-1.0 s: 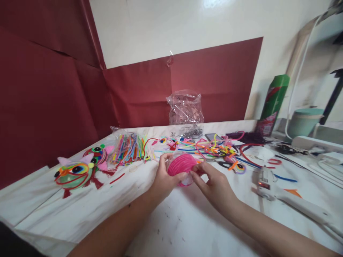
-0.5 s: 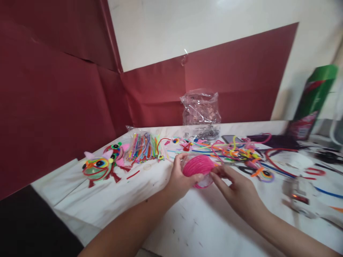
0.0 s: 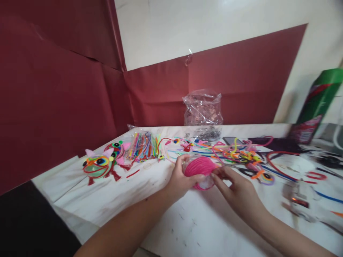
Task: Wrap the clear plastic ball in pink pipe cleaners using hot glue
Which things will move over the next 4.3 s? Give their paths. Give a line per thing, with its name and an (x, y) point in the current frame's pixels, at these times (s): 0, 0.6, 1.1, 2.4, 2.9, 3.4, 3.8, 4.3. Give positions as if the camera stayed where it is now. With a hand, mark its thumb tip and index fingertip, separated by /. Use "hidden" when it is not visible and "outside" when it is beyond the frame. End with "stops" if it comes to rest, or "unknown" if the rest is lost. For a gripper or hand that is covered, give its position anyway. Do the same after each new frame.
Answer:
left hand: (204, 176)/(191, 159) (202, 174)/(189, 156) (205, 176)/(191, 155) (209, 179)/(194, 157) (207, 178)/(193, 158) (200, 172)/(191, 157) (203, 177)/(194, 160) (194, 167)/(188, 157)
right hand: (215, 175)/(214, 178) (216, 175)/(214, 175) (215, 176)/(214, 180) (218, 175)/(213, 178) (217, 176)/(210, 177) (219, 172)/(215, 172) (218, 177)/(205, 172) (242, 156)/(235, 150)

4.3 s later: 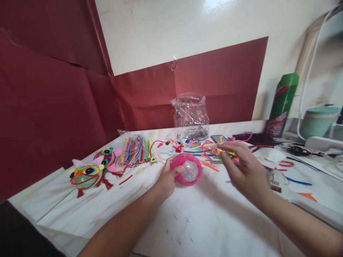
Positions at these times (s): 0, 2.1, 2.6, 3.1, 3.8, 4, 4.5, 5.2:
white hot glue gun: (279, 184) (296, 171) (226, 182) (225, 181) (224, 180) (224, 180) (224, 182) (224, 177)
left hand: (185, 168)/(179, 158) (178, 162)/(173, 156) (180, 165)/(173, 157) (186, 170)/(176, 159) stops
right hand: (224, 154)/(218, 149) (289, 186)/(285, 184) (232, 202)/(222, 190) unknown

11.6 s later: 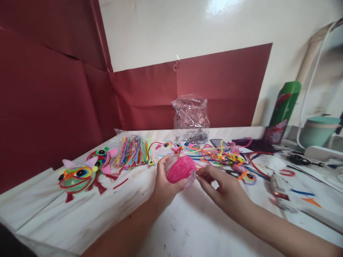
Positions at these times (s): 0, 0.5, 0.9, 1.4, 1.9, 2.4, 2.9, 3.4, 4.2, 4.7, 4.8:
clear plastic ball wrapped in pink: (181, 171) (182, 173) (183, 175) (184, 176) (186, 176) (192, 175) (192, 173) (189, 179) (181, 173) (180, 172) (179, 171)
left hand: (188, 180)/(171, 159) (189, 181)/(173, 160) (186, 178)/(172, 161) (187, 179)/(174, 162) (185, 177)/(175, 162) (171, 161)/(179, 166) (170, 164)/(170, 170) (188, 180)/(181, 167) (182, 168)/(173, 162) stops
right hand: (201, 178)/(197, 180) (201, 183)/(189, 176) (201, 185)/(191, 176) (201, 184)/(191, 178) (193, 187)/(194, 164) (193, 178)/(194, 163) (198, 169)/(193, 166) (191, 189)/(195, 164) (232, 128)/(232, 126) (203, 143)/(203, 141) (198, 146)/(197, 143)

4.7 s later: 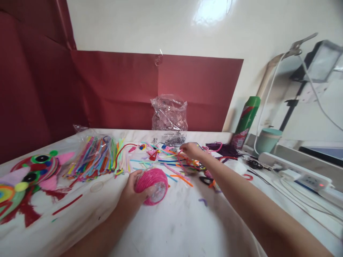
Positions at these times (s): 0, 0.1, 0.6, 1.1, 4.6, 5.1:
clear plastic ball wrapped in pink: (152, 186) (151, 185) (147, 190) (122, 190) stops
long pink pipe cleaner: hidden hidden (209, 134) (198, 174) hidden (205, 197)
left hand: (153, 184)/(143, 173) (152, 183)/(143, 173) (138, 177)/(135, 166) (162, 206)/(163, 221) (187, 236)/(192, 232) (193, 242)/(193, 249)
right hand: (181, 149)/(181, 146) (175, 151)/(175, 148) (201, 134)/(198, 133) (208, 161)/(200, 161) unknown

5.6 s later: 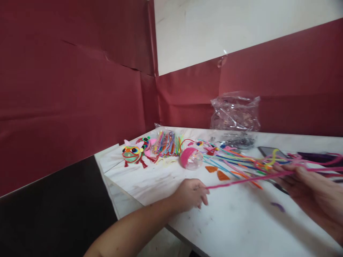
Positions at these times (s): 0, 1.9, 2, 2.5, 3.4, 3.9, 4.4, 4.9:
clear plastic ball wrapped in pink: (191, 158) hidden (215, 164) (223, 182) (215, 180) (211, 175) stops
long pink pipe cleaner: (271, 176) (316, 213) (296, 212) (284, 224) (295, 166) (339, 172) outside outside

